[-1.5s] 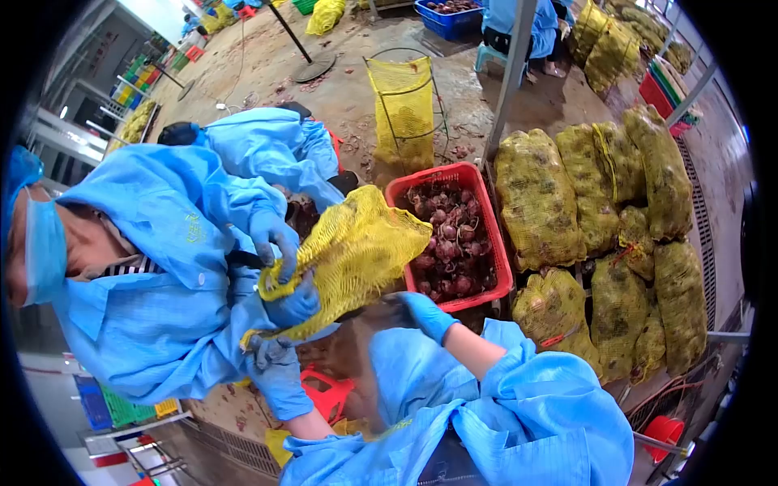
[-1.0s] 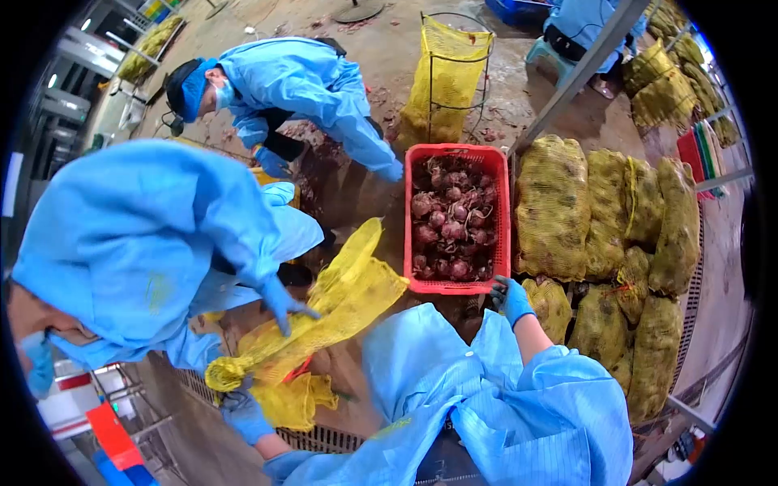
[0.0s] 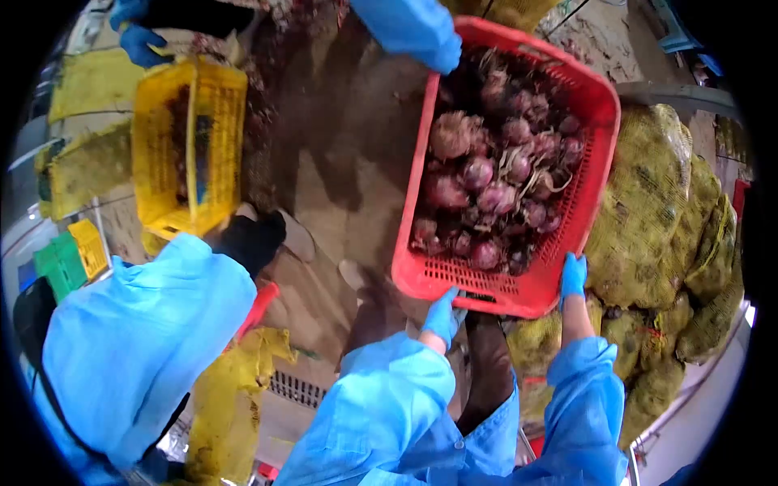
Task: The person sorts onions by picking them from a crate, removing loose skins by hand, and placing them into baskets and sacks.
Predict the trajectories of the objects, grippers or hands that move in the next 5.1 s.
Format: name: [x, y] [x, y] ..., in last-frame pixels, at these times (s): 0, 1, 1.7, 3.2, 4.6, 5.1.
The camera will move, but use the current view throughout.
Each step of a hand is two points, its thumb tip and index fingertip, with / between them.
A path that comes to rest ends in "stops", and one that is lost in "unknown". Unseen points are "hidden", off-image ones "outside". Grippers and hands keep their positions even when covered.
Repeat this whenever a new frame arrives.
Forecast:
red plastic crate: [504, 170] [360, 155] [333, 181] [315, 147] [313, 128] [313, 128]
low box stool: hidden [432, 398] [441, 364] [420, 298] hidden [456, 202]
onion with pale dry skin: hidden hidden hidden [300, 167] [300, 160] [319, 191]
left hand: [451, 284]/[452, 282] [268, 255]/[275, 248] [337, 263]/[306, 250] [348, 259]/[319, 244] [310, 152]/[267, 165] [347, 200]/[275, 209]
right hand: [568, 252]/[570, 250] [409, 252]/[420, 251] [470, 338]/[467, 330] [423, 200]/[423, 192] [484, 253]/[486, 247] [431, 201]/[390, 173]

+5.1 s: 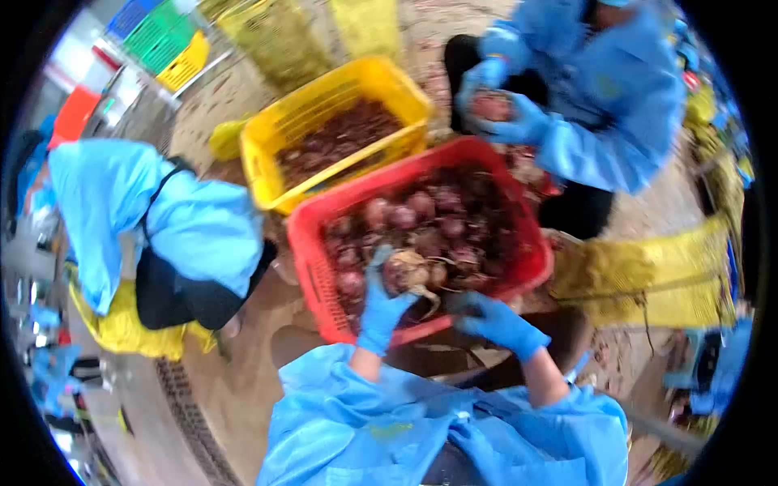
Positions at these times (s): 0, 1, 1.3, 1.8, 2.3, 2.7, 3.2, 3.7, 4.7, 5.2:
large red onion: hidden [421, 239] [421, 243] [422, 254] [423, 268] [424, 272] [341, 199] [320, 110] hidden hidden
red onion: [401, 216] [401, 216] [401, 216] hidden hidden hidden hidden [396, 218] [371, 242] [471, 264]
left hand: [420, 290]/[386, 252] [434, 249]/[418, 223] [433, 257]/[415, 226] [436, 289]/[407, 223] [449, 305]/[398, 229] [447, 314]/[402, 239] [302, 202]/[331, 193] [402, 228]/[392, 197] [354, 231]/[364, 223] [419, 283]/[433, 270]
right hand: [459, 327]/[450, 300] [665, 276]/[666, 257] [510, 270]/[508, 255] [424, 281]/[446, 230] [442, 308]/[456, 248] [458, 298]/[459, 245] [442, 294]/[445, 275] [462, 282]/[460, 274] [462, 282]/[462, 275] [460, 281]/[478, 246]

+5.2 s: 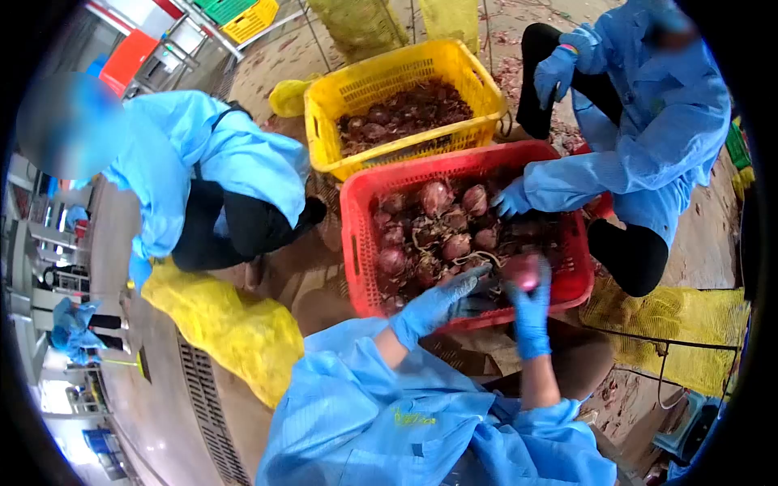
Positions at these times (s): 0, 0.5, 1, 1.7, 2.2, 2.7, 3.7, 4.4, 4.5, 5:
red onion: [391, 260] [396, 256] [404, 249] [435, 284] [435, 282] [592, 266] [568, 257] [537, 300] [524, 305] [589, 304]
red onion with loose skin: hidden hidden hidden hidden hidden hidden [427, 201] [445, 261] [445, 261] [437, 279]
left hand: [471, 280]/[486, 269] [401, 268]/[391, 242] [378, 238]/[417, 241] [436, 281]/[447, 270] [452, 268]/[457, 272] [422, 228]/[427, 233] [427, 200]/[412, 192] [413, 253]/[455, 243] [411, 253]/[453, 244] [403, 266]/[435, 256]
right hand: [510, 286]/[535, 255] [715, 359]/[724, 355] unknown

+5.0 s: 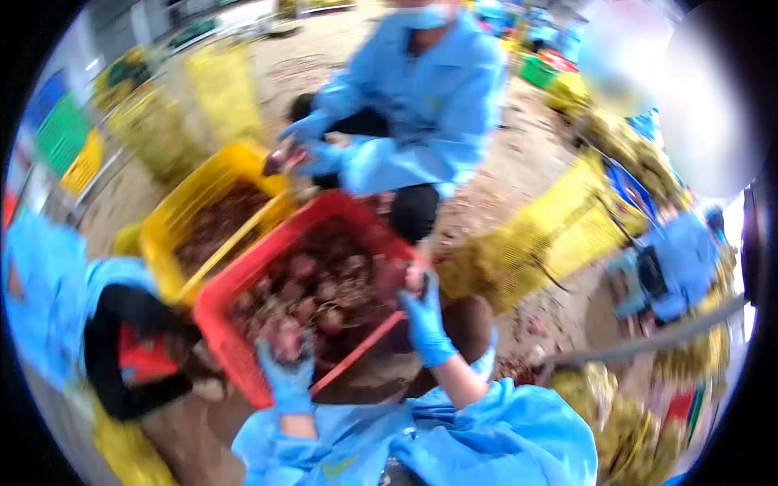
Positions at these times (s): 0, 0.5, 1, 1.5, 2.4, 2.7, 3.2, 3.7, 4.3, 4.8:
red onion: [408, 279] [220, 228] [188, 235] hidden hidden hidden hidden hidden hidden hidden
red onion with loose skin: [284, 337] [253, 356] [269, 347] [284, 352] hidden hidden hidden hidden hidden hidden
dark sprouted onion: hidden hidden hidden hidden [311, 341] [315, 340] [294, 328] [290, 328] hidden hidden
red onion: hidden hidden hidden hidden hidden hidden hidden hidden [315, 294] [294, 331]
left hand: [254, 339]/[274, 321] [229, 363]/[246, 343] [243, 356]/[257, 339] [303, 362]/[253, 343] [317, 349]/[300, 346] [327, 333]/[314, 335] [310, 344]/[274, 313] [308, 350]/[258, 315] [265, 362]/[247, 355] [300, 339]/[293, 329]
right hand: [401, 291]/[416, 269] [249, 228]/[264, 211] [274, 363]/[263, 318] [296, 323]/[278, 330] [363, 314]/[358, 306] [361, 313]/[358, 306] [303, 324]/[295, 305] [307, 325]/[290, 315] [314, 306]/[315, 293] [301, 349]/[294, 307]

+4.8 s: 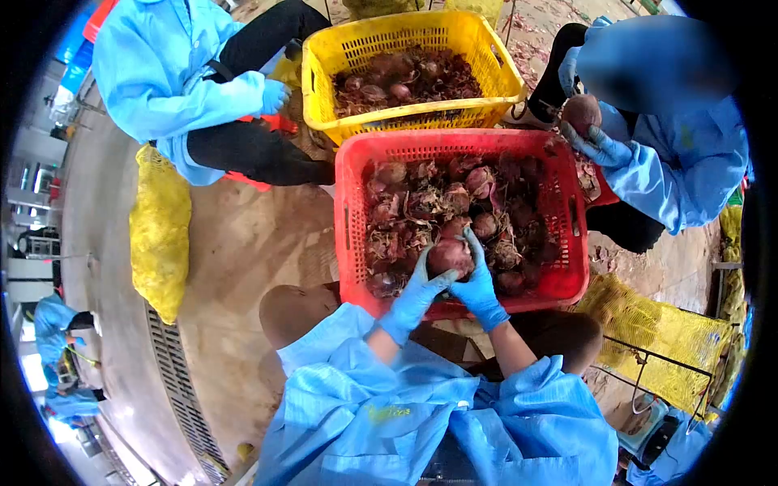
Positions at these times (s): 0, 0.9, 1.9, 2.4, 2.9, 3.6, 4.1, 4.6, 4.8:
red onion: [450, 256] [379, 261] [408, 263] [407, 260] [395, 261] [392, 271] [463, 268] [641, 304] hidden
red onion with long sprout: hidden [451, 226] [465, 269] [445, 277] [453, 269] [700, 346] hidden hidden hidden
left hand: [455, 274]/[446, 250] [374, 269]/[378, 250] [375, 271]/[403, 248] [378, 265]/[396, 247] [369, 259]/[397, 242] [368, 258]/[395, 249] [435, 252]/[466, 248] [456, 255]/[470, 231] [413, 252]/[416, 247]
right hand: [443, 280]/[466, 230] [438, 237]/[463, 214] [494, 260]/[456, 255] [468, 264]/[447, 252] [447, 299]/[454, 253] [698, 359]/[703, 340] [699, 353]/[706, 336] [625, 313]/[643, 294] unknown

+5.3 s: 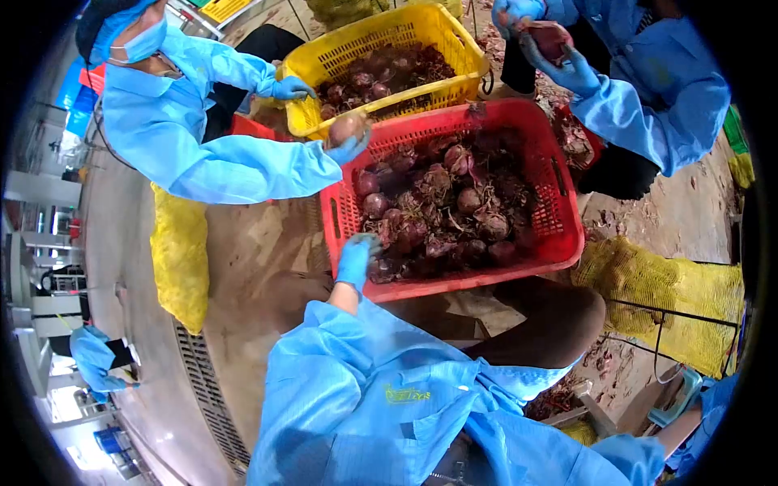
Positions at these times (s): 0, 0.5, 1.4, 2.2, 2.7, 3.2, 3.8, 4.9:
red onion: hidden hidden [458, 237] [376, 254] [378, 294] [392, 300] [404, 326] [421, 266]
red onion with flaky skin: [492, 225] [492, 225] [492, 225] [487, 218] [435, 244] [414, 238] [430, 259] hidden
left hand: [368, 238]/[374, 234] [428, 271]/[425, 266] [449, 229]/[455, 223] [351, 232]/[385, 229] [347, 266]/[400, 247] [381, 281]/[396, 252] [400, 313]/[427, 274] [399, 251]/[420, 239]

